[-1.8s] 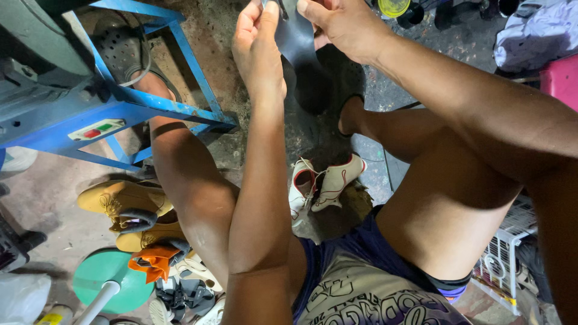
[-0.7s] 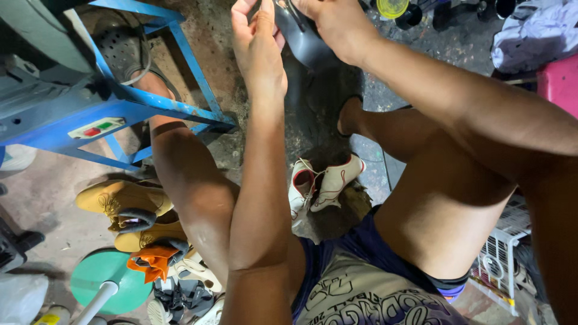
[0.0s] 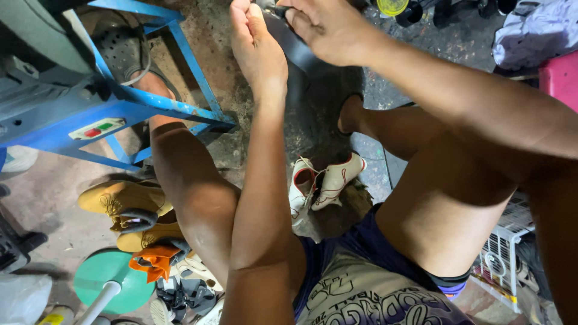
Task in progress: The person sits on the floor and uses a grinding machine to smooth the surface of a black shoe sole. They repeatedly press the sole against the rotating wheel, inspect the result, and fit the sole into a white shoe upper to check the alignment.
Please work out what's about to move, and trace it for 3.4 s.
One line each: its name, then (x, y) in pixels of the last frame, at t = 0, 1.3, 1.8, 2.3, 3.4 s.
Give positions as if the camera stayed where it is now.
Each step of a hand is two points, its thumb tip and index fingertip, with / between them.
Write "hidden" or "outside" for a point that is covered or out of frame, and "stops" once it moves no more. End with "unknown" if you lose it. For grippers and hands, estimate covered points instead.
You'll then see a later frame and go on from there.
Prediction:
black rubber shoe sole: (296, 43) (297, 11) (300, 17) (301, 31) (321, 41)
left hand: (251, 4)/(256, 1) (275, 10)/outside (281, 7)/outside (276, 3)/outside outside/(283, 0)

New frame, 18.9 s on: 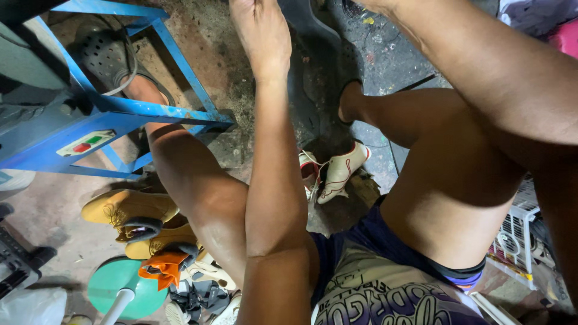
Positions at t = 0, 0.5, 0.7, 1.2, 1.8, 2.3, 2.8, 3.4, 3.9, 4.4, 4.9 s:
black rubber shoe sole: (305, 20) (297, 20) (295, 7) (293, 87) (292, 146) (300, 158) (275, 171) (270, 175) (265, 148) (281, 123) (294, 123)
left hand: outside/(263, 2) outside outside (280, 66)/(270, 49) (267, 125)/(260, 115) (229, 121)/(255, 120) (193, 141)/(228, 137) (111, 205)/(159, 88) (188, 117)/(208, 100) (194, 117)/(194, 88) (253, 105)/(260, 86)

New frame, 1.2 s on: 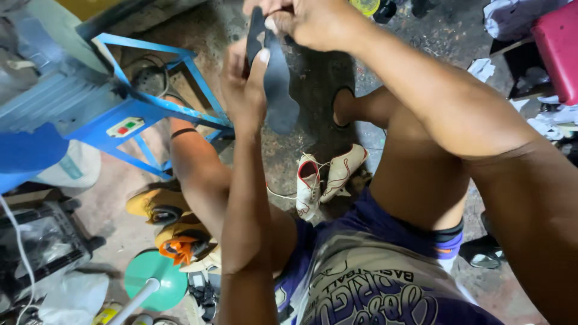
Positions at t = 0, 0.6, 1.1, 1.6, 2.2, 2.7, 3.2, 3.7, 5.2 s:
black rubber shoe sole: (275, 72) (270, 110) (276, 120) (251, 120) (250, 127) (256, 121) (275, 109) (282, 107) hidden
white shoe with red trim: (308, 184) (308, 184) (308, 184) (308, 184) (308, 184) (308, 184) (308, 184) (308, 184) (300, 172)
left hand: (265, 56)/(258, 44) (250, 91)/(246, 85) (224, 88)/(245, 92) (196, 92)/(220, 95) (140, 127)/(177, 54) (198, 89)/(215, 82) (205, 95)/(210, 81) (248, 86)/(254, 75) (304, 142)/(302, 143)
right hand: (273, 25)/(257, 18) (271, 103)/(277, 89) (269, 100)/(277, 92) (253, 123)/(267, 103) (268, 151)/(271, 140) (271, 148)/(294, 135) (288, 136)/(305, 130) (295, 134)/(292, 129) (401, 71)/(405, 74)

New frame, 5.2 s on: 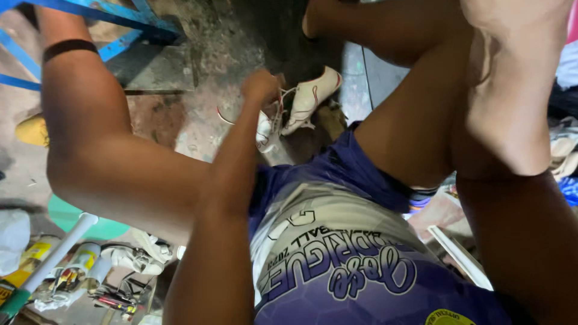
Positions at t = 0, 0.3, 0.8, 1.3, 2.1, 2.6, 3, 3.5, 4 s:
black rubber shoe sole: hidden (352, 6) (358, 8) (205, 72) (172, 125) (165, 92) (214, 50) (119, 162) (149, 196)
white shoe with red trim: (266, 122) (265, 125) (204, 84) (163, 143) (133, 219) (76, 183) outside (45, 317) (82, 229)
left hand: (271, 85)/(269, 86) (272, 127)/(266, 124) (148, 53)/(170, 32) (100, 63)/(120, 24) (132, 125)/(135, 69) (39, 111)/(31, 65) outside (90, 196)/(62, 85) (99, 183)/(64, 101)
right hand: (405, 8)/(409, 14) outside outside (239, 110)/(217, 91) (210, 148)/(186, 135) (212, 118)/(184, 86) (255, 126)/(221, 115) (181, 187)/(163, 172) (180, 213)/(227, 186)

